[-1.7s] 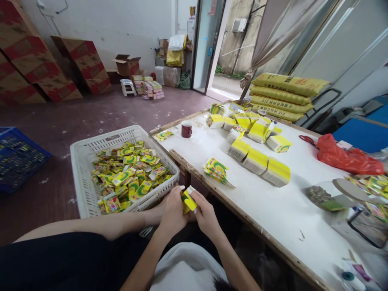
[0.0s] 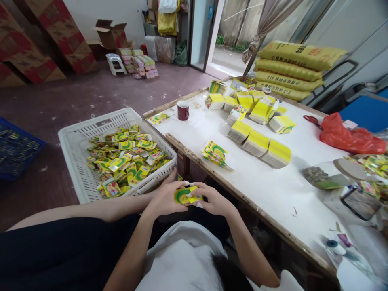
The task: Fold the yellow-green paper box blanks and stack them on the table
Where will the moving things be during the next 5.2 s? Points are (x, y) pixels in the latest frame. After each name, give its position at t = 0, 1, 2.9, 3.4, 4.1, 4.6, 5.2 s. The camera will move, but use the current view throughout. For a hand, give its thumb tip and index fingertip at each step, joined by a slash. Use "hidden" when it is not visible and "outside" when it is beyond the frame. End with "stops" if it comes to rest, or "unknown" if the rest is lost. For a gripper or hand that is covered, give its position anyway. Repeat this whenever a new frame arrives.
yellow-green paper box blank: hidden (216, 152) (181, 185) (188, 185) (188, 184) (182, 179) (193, 187)
left hand: (186, 208)/(189, 186) (165, 177)/(156, 165) (175, 178)/(175, 176) (185, 199)/(186, 177) (188, 193)/(186, 176) (189, 188)/(181, 170) (194, 200)/(186, 174)
right hand: (195, 203)/(189, 196) (221, 159)/(223, 157) (188, 185)/(185, 184) (192, 188)/(194, 175) (191, 191)/(184, 178) unknown

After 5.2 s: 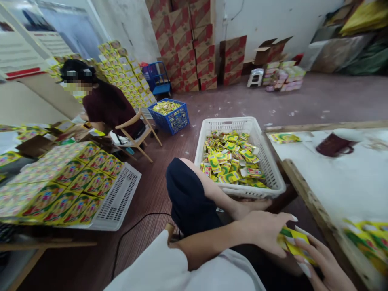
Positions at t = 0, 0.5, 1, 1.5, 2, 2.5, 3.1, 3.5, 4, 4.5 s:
yellow-green paper box blank: (295, 242) (299, 250) (297, 249) (299, 253) (291, 249) (296, 256) (298, 243) (298, 243) (248, 166) hidden
left hand: (292, 261)/(297, 219) (306, 273)/(302, 227) (304, 274)/(303, 230) (304, 276)/(306, 233) (296, 272)/(300, 235) (293, 274)/(302, 236) (287, 249)/(291, 217) (289, 250)/(296, 228) (262, 176)/(246, 152) (272, 208)/(265, 192)
right hand: (301, 258)/(290, 242) (302, 264)/(296, 246) (301, 262)/(295, 246) (303, 264)/(295, 249) (296, 258)/(287, 245) (294, 263)/(292, 250) (301, 255)/(304, 233) (297, 251)/(313, 235) (345, 269)/(335, 255) outside

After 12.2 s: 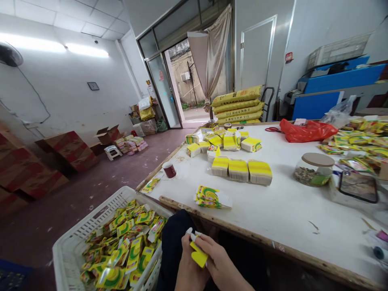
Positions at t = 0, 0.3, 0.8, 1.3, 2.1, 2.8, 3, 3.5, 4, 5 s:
yellow-green paper box blank: (198, 251) (199, 245) (194, 240) hidden hidden hidden hidden hidden hidden hidden
yellow-green paper box blank: hidden hidden hidden (211, 193) (209, 189) (185, 232) (185, 235) (172, 247) (194, 237) (201, 246)
left hand: (209, 256)/(196, 232) (203, 256)/(198, 239) (193, 249)/(184, 231) (169, 249)/(158, 243) (168, 242)/(163, 240) (186, 228)/(190, 225) (187, 230)/(192, 228) (170, 232)/(177, 236) (180, 241)/(171, 224) (206, 260)/(200, 236)
right hand: (202, 254)/(190, 236) (208, 251)/(195, 237) (202, 248)/(198, 219) (217, 200)/(219, 196) (218, 194)/(217, 192) (202, 241)/(203, 239) (197, 245)/(201, 240) (180, 277)/(190, 257) (208, 237)/(201, 240) (199, 252)/(193, 233)

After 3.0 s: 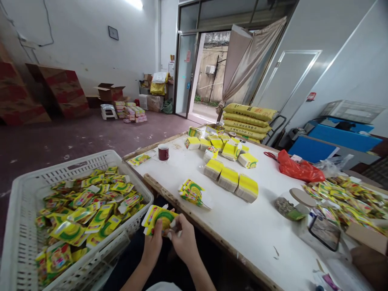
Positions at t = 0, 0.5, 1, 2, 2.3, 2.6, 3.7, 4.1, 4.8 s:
yellow-green paper box blank: (160, 219) (145, 227) (168, 224) (173, 235) (171, 232) (169, 241) hidden hidden hidden
left hand: (165, 216)/(168, 215) (148, 212)/(152, 218) (156, 224)/(150, 204) (172, 249)/(175, 226) (165, 245)/(169, 222) (167, 254)/(172, 234) (163, 226)/(162, 226) stops
right hand: (169, 233)/(174, 229) (144, 257)/(159, 242) (182, 229)/(175, 230) (170, 241)/(169, 221) (176, 238)/(170, 222) (171, 252)/(165, 243) (194, 198)/(198, 193) (194, 198)/(198, 195) (192, 197)/(201, 189)

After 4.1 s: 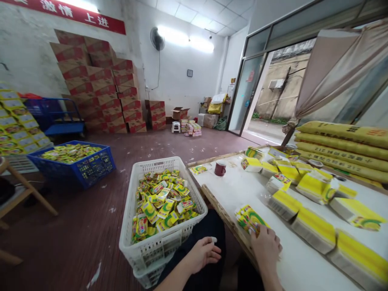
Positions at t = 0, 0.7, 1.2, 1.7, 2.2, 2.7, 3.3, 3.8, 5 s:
left hand: (216, 242)/(215, 241) (216, 243)/(216, 242) (217, 243)/(216, 242) (217, 245)/(216, 242) (218, 246)/(216, 243) (218, 246)/(216, 244) (218, 247)/(216, 242) (219, 247)/(216, 242) (234, 247)/(234, 246)
right hand: (253, 228)/(258, 226) (251, 226)/(263, 220) (256, 225)/(265, 221) (257, 226)/(265, 222) (256, 227)/(263, 221) (255, 226)/(263, 220) (255, 224)/(265, 221) (255, 226)/(264, 220) outside

